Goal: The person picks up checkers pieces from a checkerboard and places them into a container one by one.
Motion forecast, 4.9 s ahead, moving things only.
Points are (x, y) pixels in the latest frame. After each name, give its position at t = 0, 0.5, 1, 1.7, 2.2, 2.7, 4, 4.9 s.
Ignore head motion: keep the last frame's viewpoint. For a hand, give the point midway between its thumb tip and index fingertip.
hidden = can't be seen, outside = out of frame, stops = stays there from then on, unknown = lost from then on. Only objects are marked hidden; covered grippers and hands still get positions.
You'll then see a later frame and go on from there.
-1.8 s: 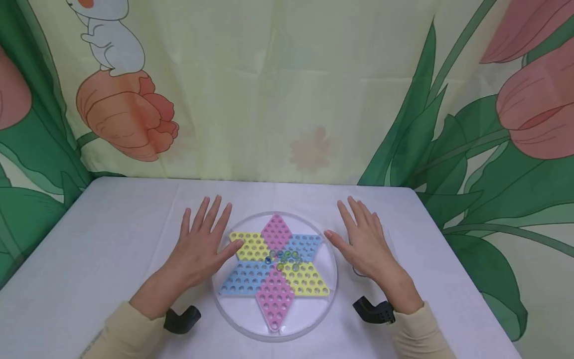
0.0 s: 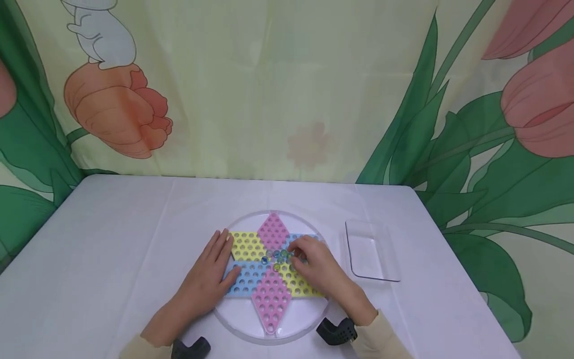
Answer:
pale blue glass marble: hidden (293, 257) (301, 247) (318, 233) (341, 225) (351, 226) hidden hidden
right hand: (292, 257) (296, 260) (303, 248) (322, 234) (344, 224) (355, 223) (353, 246) (355, 234)

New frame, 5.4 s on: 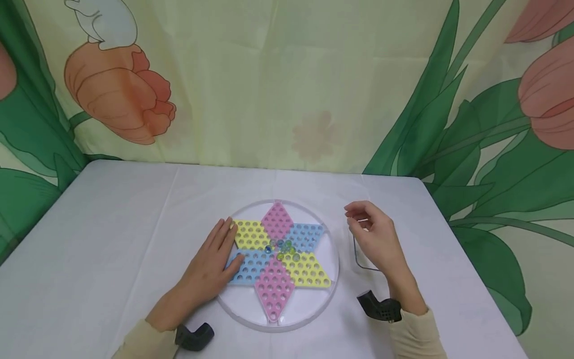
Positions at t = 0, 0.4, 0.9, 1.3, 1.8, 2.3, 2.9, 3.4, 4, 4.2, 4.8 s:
clear teal glass marble: (296, 256) (296, 256) (296, 256) (296, 256) (295, 257) (295, 256) (302, 250) (307, 240) (314, 229) (319, 226) (328, 217)
right hand: (352, 215) (333, 221) (307, 244) (298, 257) (296, 260) (299, 260) (304, 253) (310, 241) (317, 230) (322, 225) (333, 216)

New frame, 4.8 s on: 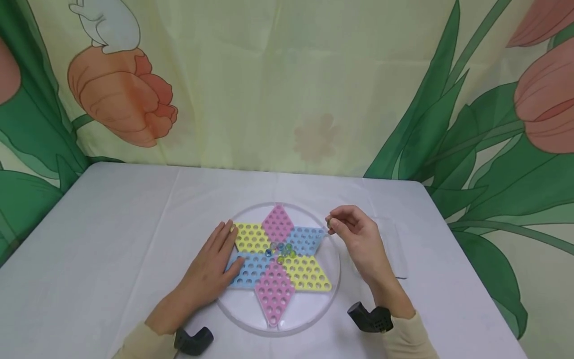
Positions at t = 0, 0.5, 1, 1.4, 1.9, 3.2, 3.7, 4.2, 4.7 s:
clear teal glass marble: (328, 219) (330, 220) (334, 217) (337, 215) (358, 214) (364, 233) hidden hidden hidden
right hand: (334, 219) (335, 220) (339, 216) (342, 216) (363, 212) (367, 234) (361, 244) (362, 241) (359, 223)

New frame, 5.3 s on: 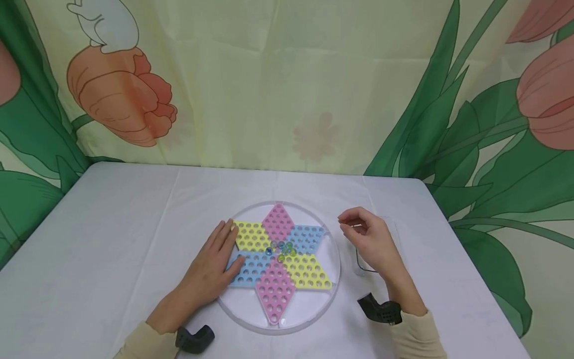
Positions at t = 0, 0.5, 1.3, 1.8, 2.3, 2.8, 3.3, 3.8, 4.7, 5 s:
yellow glass marble: (293, 252) (293, 252) (293, 252) (293, 252) (291, 252) (291, 251) (292, 249) (295, 246) (311, 231) (319, 227)
right hand: (344, 223) (328, 229) (298, 247) (293, 251) (292, 253) (291, 253) (293, 252) (297, 247) (316, 232) (323, 228)

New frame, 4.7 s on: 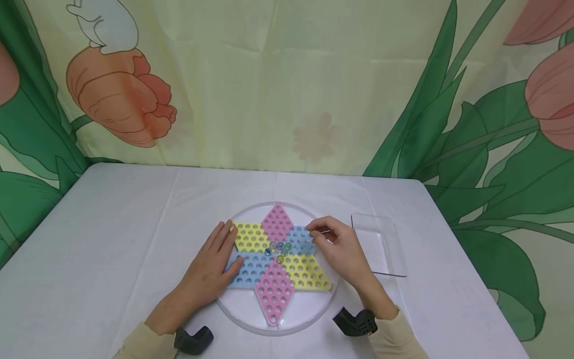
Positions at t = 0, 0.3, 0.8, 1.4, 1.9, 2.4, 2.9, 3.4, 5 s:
yellow glass marble: (310, 231) (318, 227) (332, 222) (351, 216) (360, 217) (360, 221) (358, 228) (356, 232) hidden
right hand: (315, 232) (322, 228) (335, 221) (356, 213) (364, 214) (364, 220) (361, 228) (360, 234) (367, 224)

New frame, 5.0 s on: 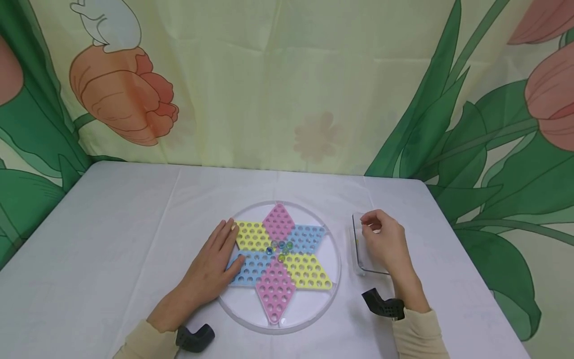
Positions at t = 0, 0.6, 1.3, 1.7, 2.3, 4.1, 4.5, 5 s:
green glass marble: (290, 245) (290, 245) (290, 245) (290, 245) (290, 245) (290, 243) (297, 239) (306, 233)
right hand: (368, 224) (355, 215) (331, 223) (314, 229) (296, 238) (292, 243) (297, 240) (307, 233)

